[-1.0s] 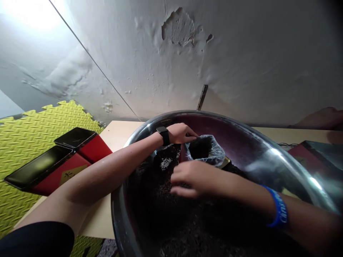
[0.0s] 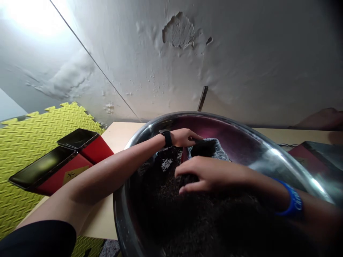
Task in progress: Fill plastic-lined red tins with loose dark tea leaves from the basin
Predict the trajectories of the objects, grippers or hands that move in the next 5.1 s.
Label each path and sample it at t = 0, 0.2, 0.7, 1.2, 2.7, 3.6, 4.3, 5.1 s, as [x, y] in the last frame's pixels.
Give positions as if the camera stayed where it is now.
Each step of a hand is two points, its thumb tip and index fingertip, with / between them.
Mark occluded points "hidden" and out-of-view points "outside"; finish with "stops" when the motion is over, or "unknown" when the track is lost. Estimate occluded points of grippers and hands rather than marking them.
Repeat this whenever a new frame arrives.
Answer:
right hand: [184, 194]/[180, 184] [193, 159]/[190, 153] [209, 154]/[203, 160] [199, 151]/[190, 154] [193, 179]/[182, 165] outside/[160, 239] outside/[168, 252] [196, 184]/[188, 184]

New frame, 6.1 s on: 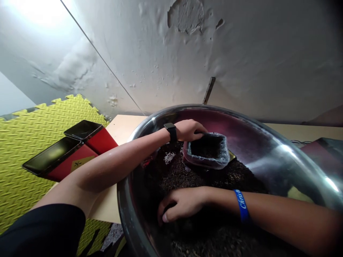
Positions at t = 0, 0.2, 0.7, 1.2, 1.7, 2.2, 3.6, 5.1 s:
left hand: [203, 135]/[209, 134] [203, 136]/[209, 135] [203, 136]/[209, 135] [202, 136]/[209, 135] [202, 136]/[210, 136] [201, 136]/[208, 135] [197, 133]/[196, 134] [193, 133]/[198, 132]
right hand: [165, 222]/[159, 224] [173, 238]/[177, 247] [204, 242]/[208, 230] [168, 199]/[160, 196] [195, 256]/[191, 248] outside/[200, 245] [204, 136]/[198, 128] [210, 128]/[198, 123]

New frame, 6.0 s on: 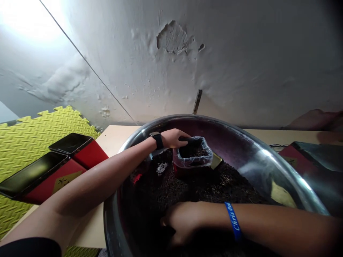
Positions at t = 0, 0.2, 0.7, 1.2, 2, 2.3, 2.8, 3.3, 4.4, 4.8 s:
left hand: [186, 143]/[193, 139] [188, 144]/[194, 140] [189, 143]/[193, 142] [189, 143]/[193, 143] [190, 141]/[192, 141] [191, 141]/[192, 141] [191, 142]/[193, 141] [187, 141]/[187, 145] [186, 141]/[189, 142] [188, 141]/[191, 140]
right hand: [170, 254]/[161, 228] [163, 239]/[160, 225] [178, 159]/[178, 155] [196, 145]/[191, 148] [176, 200]/[168, 199] outside/[175, 224] [171, 221]/[167, 208] [190, 151]/[184, 148] [184, 165]/[173, 166] outside/[183, 237]

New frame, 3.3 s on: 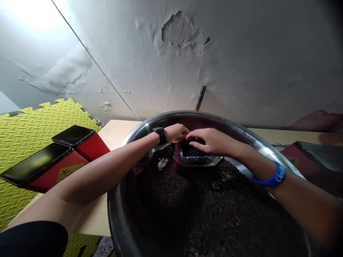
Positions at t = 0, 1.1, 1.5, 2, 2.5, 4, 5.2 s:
clear plastic liner bag: [197, 153] [197, 153] [197, 153] [197, 153] [197, 153] [197, 139] [198, 135]
left hand: [190, 137]/[189, 141] [189, 137]/[192, 138] [190, 137]/[194, 136] [191, 140]/[194, 139] [191, 138]/[196, 138] [184, 135]/[182, 133] [182, 122]/[183, 121]
right hand: [193, 146]/[187, 143] [187, 159]/[175, 160] [184, 250]/[183, 228] [182, 150]/[182, 153] [209, 146]/[193, 149] [204, 130]/[203, 126] [208, 124]/[206, 124]

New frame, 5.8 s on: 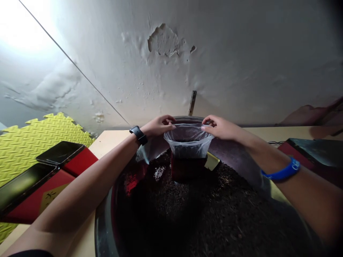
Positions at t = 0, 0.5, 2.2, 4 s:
clear plastic liner bag: [189, 141] [190, 138] [188, 147] [186, 147]
black tin lid with gold underside: [212, 162] [212, 162] [212, 162] [205, 160]
left hand: [174, 128]/[176, 124] [175, 125]/[180, 118] [186, 146]/[190, 146] [183, 140]/[192, 140]
right hand: [205, 130]/[204, 127] [206, 124]/[206, 121] [189, 146]/[189, 135] [205, 151]/[205, 151]

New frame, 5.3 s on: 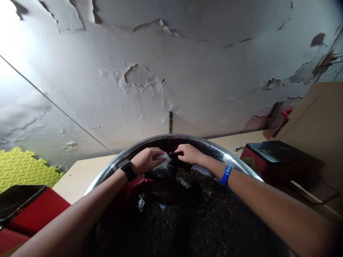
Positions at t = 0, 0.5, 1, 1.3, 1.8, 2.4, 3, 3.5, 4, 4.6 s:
black tin lid with gold underside: [181, 161] [181, 142] [175, 146] [167, 161] [162, 168] [158, 174] [162, 167] [162, 166] [162, 166] [160, 172]
left hand: [167, 158]/[168, 157] [166, 158]/[168, 156] [155, 162]/[156, 165] [149, 163]/[150, 160] [149, 155]/[153, 156] [148, 157]/[152, 157] [159, 154]/[157, 158] [154, 152]/[153, 158] [154, 153]/[155, 156] [156, 158]/[156, 164]
right hand: [179, 156]/[174, 155] [191, 140]/[183, 137] [185, 143]/[179, 138] [175, 153]/[169, 151] [171, 157]/[164, 156] [158, 184]/[154, 157] [164, 160]/[162, 156] [163, 153]/[164, 159] [163, 154]/[166, 164] [169, 194]/[163, 160]

